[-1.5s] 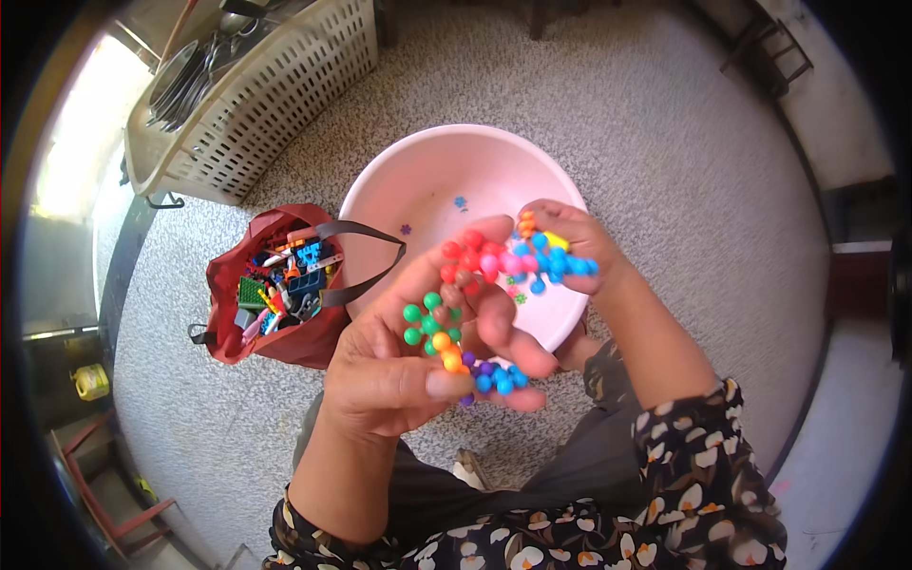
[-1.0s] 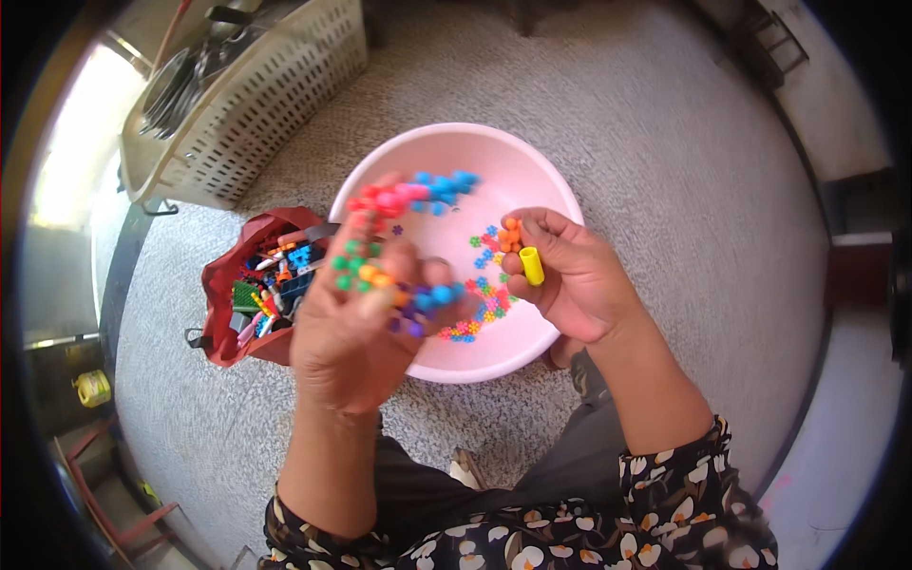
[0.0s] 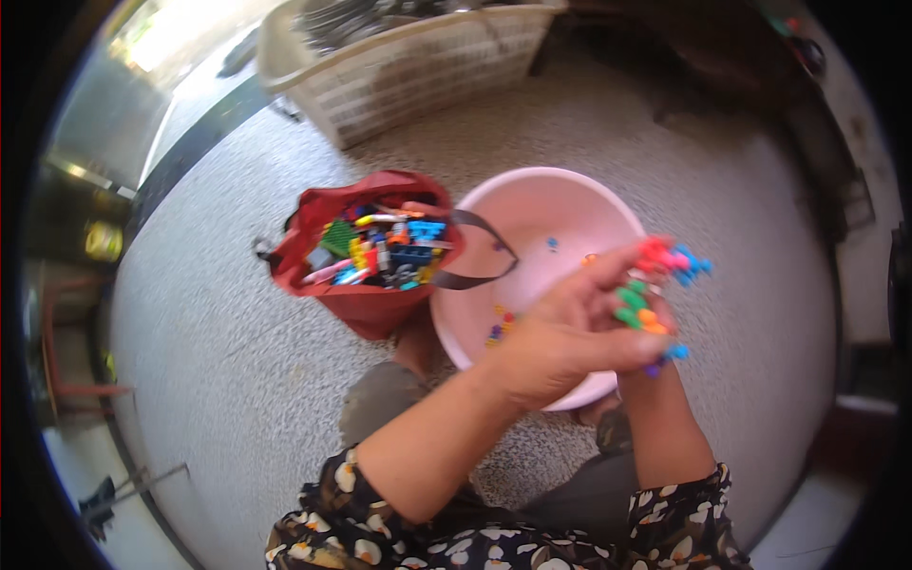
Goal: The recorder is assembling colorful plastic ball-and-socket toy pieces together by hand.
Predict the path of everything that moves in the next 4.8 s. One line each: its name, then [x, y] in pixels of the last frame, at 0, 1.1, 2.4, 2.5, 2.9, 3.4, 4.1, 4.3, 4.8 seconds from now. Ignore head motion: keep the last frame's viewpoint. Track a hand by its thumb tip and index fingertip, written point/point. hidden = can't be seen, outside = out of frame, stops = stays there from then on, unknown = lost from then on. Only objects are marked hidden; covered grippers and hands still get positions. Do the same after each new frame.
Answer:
multicolored chain of ball-and-socket pieces: [644, 289] [653, 309] [639, 314] [644, 314] [643, 313] [631, 306] [628, 305] [631, 300] [636, 296]
orange ball-and-socket piece: [590, 261] [704, 380] [680, 374] [681, 373] [684, 378] [673, 379] [668, 369] stops
brown ball-and-socket piece: hidden [736, 388] [711, 389] [710, 389] [711, 382] [712, 373] [680, 378] [676, 377] [673, 379]
left hand: [655, 345]/[654, 246] [657, 349]/[654, 270] [663, 370]/[643, 279] [651, 380]/[659, 287] [651, 388]/[661, 285] [653, 385]/[633, 266] [654, 381]/[633, 264] [662, 375]/[633, 254] [660, 380]/[631, 242]
right hand: [634, 288]/[617, 270] [707, 385]/[710, 358] [681, 381]/[690, 351] [679, 382]/[687, 350] [722, 352]/[697, 325] [694, 388]/[706, 360] [677, 385]/[689, 362] [674, 385]/[685, 362] [669, 394]/[687, 375]

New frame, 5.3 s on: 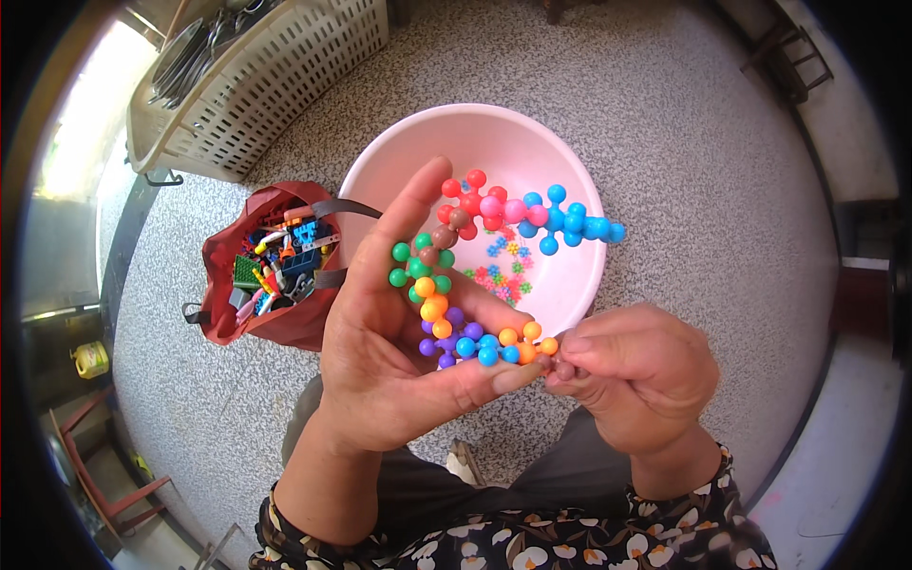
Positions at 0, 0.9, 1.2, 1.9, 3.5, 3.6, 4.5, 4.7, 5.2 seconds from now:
multicolored chain of ball-and-socket pieces: [436, 244] [593, 191] [605, 182] [516, 240] [532, 216] [526, 206] [505, 233] [480, 248] [310, 227]
orange ball-and-socket piece: [527, 345] [506, 307] [499, 263] [410, 248] [416, 282] [416, 287] [477, 352] [478, 359] [410, 279]
brown ball-and-socket piece: [559, 366] [509, 343] [494, 292] [404, 270] [410, 311] [413, 319] [483, 380] [491, 386] [449, 285]
left hand: [544, 372]/[432, 176] [320, 189]/[477, 165] [347, 200]/[515, 179] [348, 216]/[457, 170] [296, 213]/[433, 125] [294, 210]/[437, 131] [372, 183]/[526, 222] [380, 186]/[528, 232] [280, 196]/[334, 164]
right hand: [556, 376]/[569, 345] [633, 303]/[606, 229] [606, 311]/[623, 224] [509, 342]/[543, 258] [546, 335]/[560, 252] [553, 333]/[566, 245] [611, 275]/[562, 237] [606, 262]/[555, 233] [523, 249]/[512, 245]

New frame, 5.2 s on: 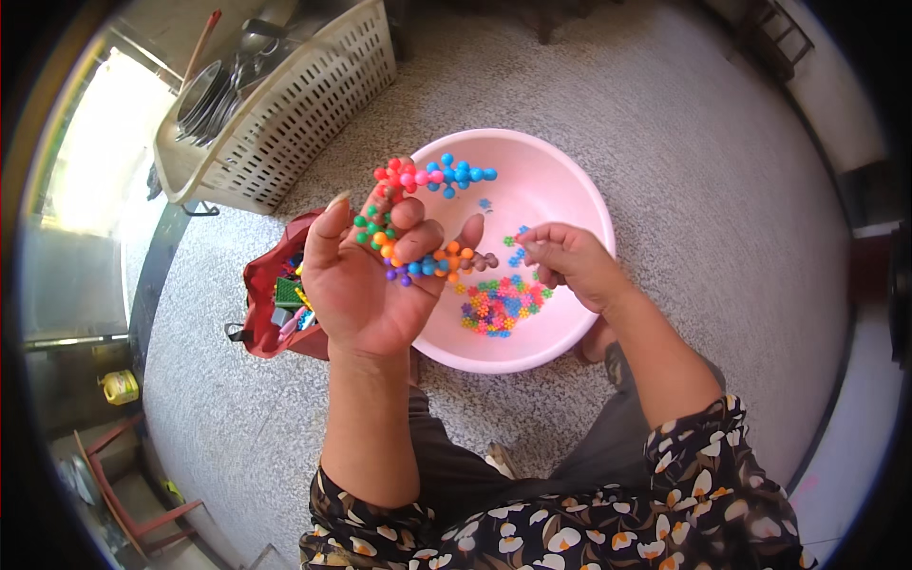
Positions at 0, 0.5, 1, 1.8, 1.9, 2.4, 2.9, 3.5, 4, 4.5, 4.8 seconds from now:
multicolored chain of ball-and-socket pieces: [378, 225] [382, 257] [403, 258] [472, 268] [479, 278] [514, 281] [494, 275] [505, 292] [505, 303] [501, 295] [495, 302]
orange ball-and-socket piece: [453, 259] [433, 310] [467, 301] [521, 284] [522, 285] [528, 288] [533, 292] hidden hidden hidden [562, 303]
brown ball-and-socket piece: [482, 262] [460, 317] [492, 303] [541, 289] [543, 290] [552, 294] [561, 298] hidden hidden hidden [582, 289]
pink ball-and-socket piece: hidden hidden hidden [585, 244] [602, 248] [603, 270] [598, 272] [575, 277] [564, 288] [553, 280] [539, 234]
red ball-and-socket piece: hidden hidden hidden [606, 223] [625, 230] [648, 266] [649, 263] [633, 280] [628, 294] [615, 287] [626, 219]
blue ball-and-socket piece: hidden hidden hidden [602, 271] hidden hidden hidden hidden hidden hidden [630, 242]
left hand: [352, 204]/[396, 179] [331, 254]/[374, 212] [362, 246]/[414, 217] [472, 317]/[451, 234] [490, 336]/[461, 248] [520, 335]/[497, 250] [493, 323]/[482, 242] [542, 324]/[520, 256] [545, 341]/[533, 272] [545, 322]/[538, 263] [467, 246]/[509, 234]
right hand: [537, 248]/[528, 247] [501, 316]/[501, 295] [494, 314]/[493, 312] [600, 230]/[575, 213] [616, 244]/[590, 223] [603, 288]/[597, 253] [611, 287]/[596, 249] [586, 292]/[578, 262] [578, 297]/[576, 268] [565, 290]/[560, 258] [640, 203]/[598, 191]

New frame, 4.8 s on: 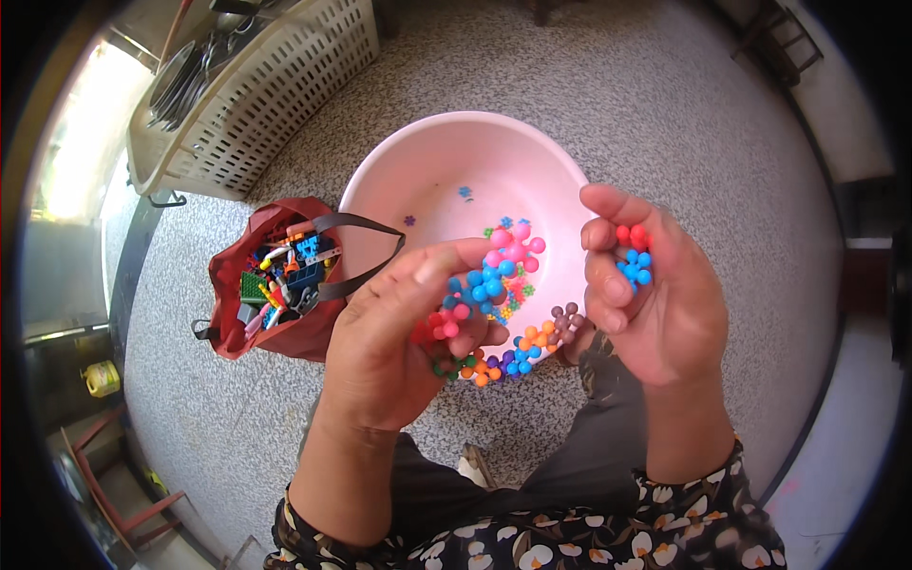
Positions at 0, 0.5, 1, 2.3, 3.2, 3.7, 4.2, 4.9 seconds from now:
multicolored chain of ball-and-socket pieces: [453, 335] [434, 354] [443, 329] [327, 232] [299, 239] [304, 236] [308, 223] [303, 226]
orange ball-and-socket piece: [539, 339] [537, 324] [535, 271] [366, 356] [358, 351] [359, 349] [349, 335] [339, 341]
brown ball-and-socket piece: [566, 322] [564, 300] [549, 245] [393, 375] [388, 370] [387, 369] [371, 361] [359, 365]
pink ball-and-socket piece: [514, 248] [485, 204] [454, 169] [461, 306] [454, 292] [462, 288] [468, 296] [445, 311]
red ball-and-socket piece: [631, 237] [644, 229] [567, 219] [457, 370] [442, 381] [439, 372] [415, 375] [408, 370]
blue ball-and-socket piece: [634, 268] [645, 275] [596, 292] [487, 381] [490, 403] [487, 399] [469, 405] [473, 406]
left hand: [417, 265]/[476, 244] [381, 268]/[473, 230] [380, 244]/[456, 198] [219, 257]/[376, 132] [200, 274]/[327, 118] [218, 270]/[303, 125] [231, 255]/[288, 140] [374, 204]/[322, 131]
right hand: [653, 218]/[596, 195] [675, 196]/[625, 199] [587, 224]/[553, 208] [429, 396]/[428, 376] [435, 416]/[447, 343] [427, 411]/[441, 339] [410, 415]/[414, 343] [412, 397]/[407, 341]

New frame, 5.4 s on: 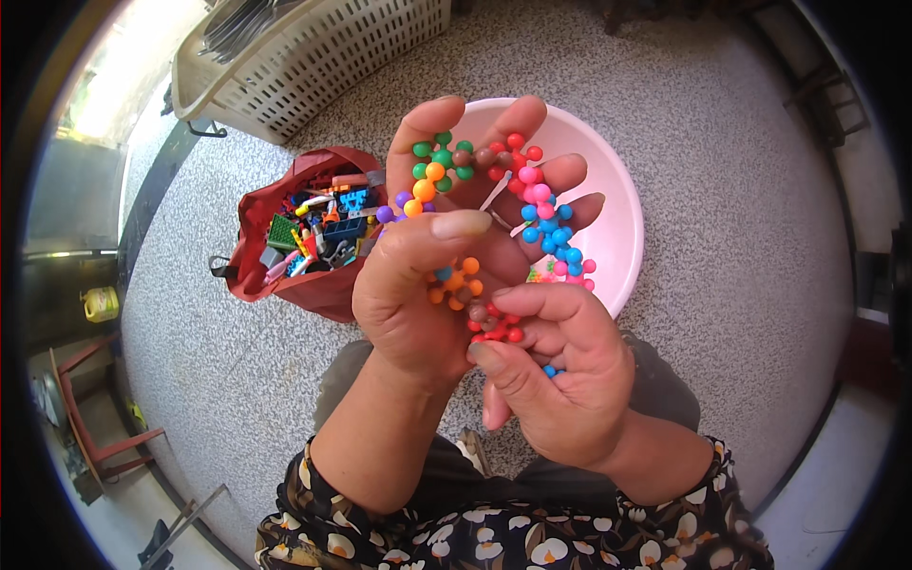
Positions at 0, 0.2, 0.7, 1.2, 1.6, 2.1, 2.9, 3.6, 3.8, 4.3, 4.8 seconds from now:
multicolored chain of ball-and-socket pieces: [445, 160] [448, 156] [536, 224] [599, 306] [575, 279] [552, 269] [546, 257] [538, 249] [544, 245] [566, 241] [558, 257]
orange ball-and-socket piece: [456, 284] [446, 266] [500, 337] [552, 377] [560, 384] hidden hidden hidden hidden [512, 350] [510, 346]
brown ball-and-socket piece: [477, 309] [465, 296] [505, 369] [544, 398] [554, 398] hidden hidden hidden hidden [514, 366] [513, 369]
pink ball-and-socket piece: [576, 274] [579, 257] [613, 385] [634, 433] [644, 405] [622, 344] [588, 319] [586, 320] [579, 326] [593, 372] [606, 376]
red ball-and-socket piece: [496, 328] [482, 322] [514, 388] [552, 414] [563, 407] [564, 374] [550, 364] [539, 358] [536, 363] [514, 380] [532, 400]
blue ball-and-socket piece: [550, 370] [572, 367] [685, 251] [709, 252] [703, 267] [638, 313] [594, 289] [580, 287] [587, 286] [612, 305] [612, 314]
left hand: [456, 219]/[450, 97] [390, 172]/[458, 92] [429, 223]/[591, 178] [497, 296]/[641, 274] [572, 355]/[626, 259] [581, 329]/[588, 219] [577, 315]/[570, 221] [561, 308]/[560, 223] [558, 304]/[563, 225] [558, 312]/[572, 233] [548, 350]/[591, 237]
right hand: [490, 353]/[498, 301] [511, 361]/[526, 289] [672, 251]/[658, 215] [709, 257]/[700, 230] [698, 289]/[704, 257] [659, 343]/[660, 309] [625, 315]/[631, 278] [611, 306]/[613, 269] [615, 302]/[618, 273] [627, 306]/[634, 279] [617, 317]/[625, 296]

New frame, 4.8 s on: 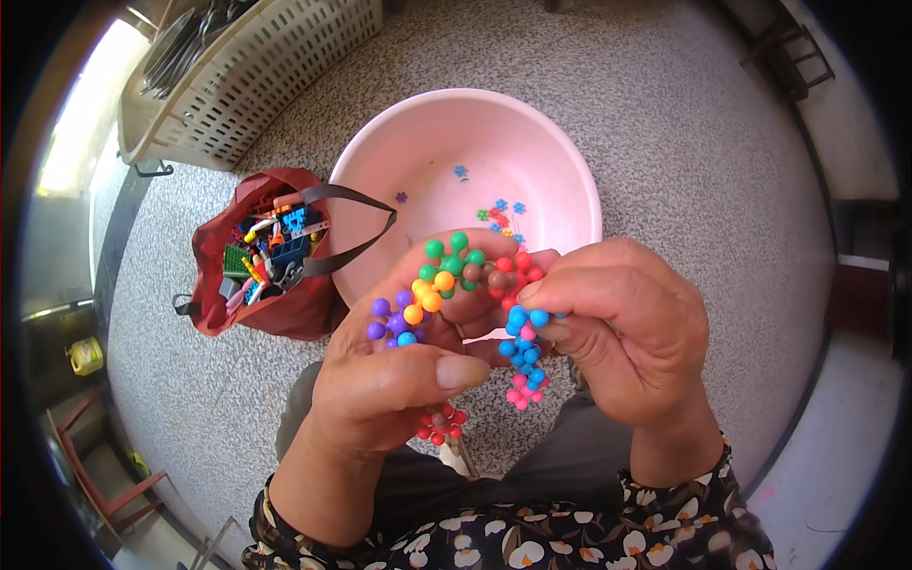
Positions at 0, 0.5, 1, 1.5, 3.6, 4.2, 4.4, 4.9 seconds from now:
multicolored chain of ball-and-socket pieces: [453, 265] [440, 247] [251, 207] [260, 205] [388, 214] [300, 211] [293, 214] [397, 254]
orange ball-and-socket piece: [417, 368] [409, 366] [273, 317] [280, 304] [382, 346] [323, 349] [306, 344] [395, 376]
brown ball-and-socket piece: [423, 392] [417, 397] [298, 345] [301, 328] [391, 379] [335, 380] [321, 374] [410, 403]
pink ball-and-socket piece: [526, 392] [528, 394] [389, 289] [380, 293] [463, 369] [381, 380] [404, 364] [534, 366]
red ball-and-socket piece: [442, 425] [426, 417] [319, 360] [322, 343] [397, 400] [342, 400] [332, 394] [425, 412]
blue ball-and-socket piece: [527, 321] [518, 293] [308, 198] [301, 215] [470, 262] [365, 260] [370, 251] [511, 306]
yellow and blue ball-and-socket pieces: hidden hidden hidden hidden [441, 195] [394, 211] [447, 222] [646, 276]
left hand: [447, 372]/[499, 234] [388, 256]/[511, 225] [197, 229]/[308, 150] [206, 233]/[297, 157] [350, 220]/[459, 158] [260, 231]/[368, 146] [240, 238]/[362, 146] [278, 246]/[482, 162]
right hand: [535, 322]/[540, 298] [578, 252]/[570, 219] [506, 295]/[503, 281] [457, 322]/[459, 309] [427, 185]/[417, 191] [369, 189]/[360, 188] [464, 203]/[436, 190] [635, 214]/[601, 198]

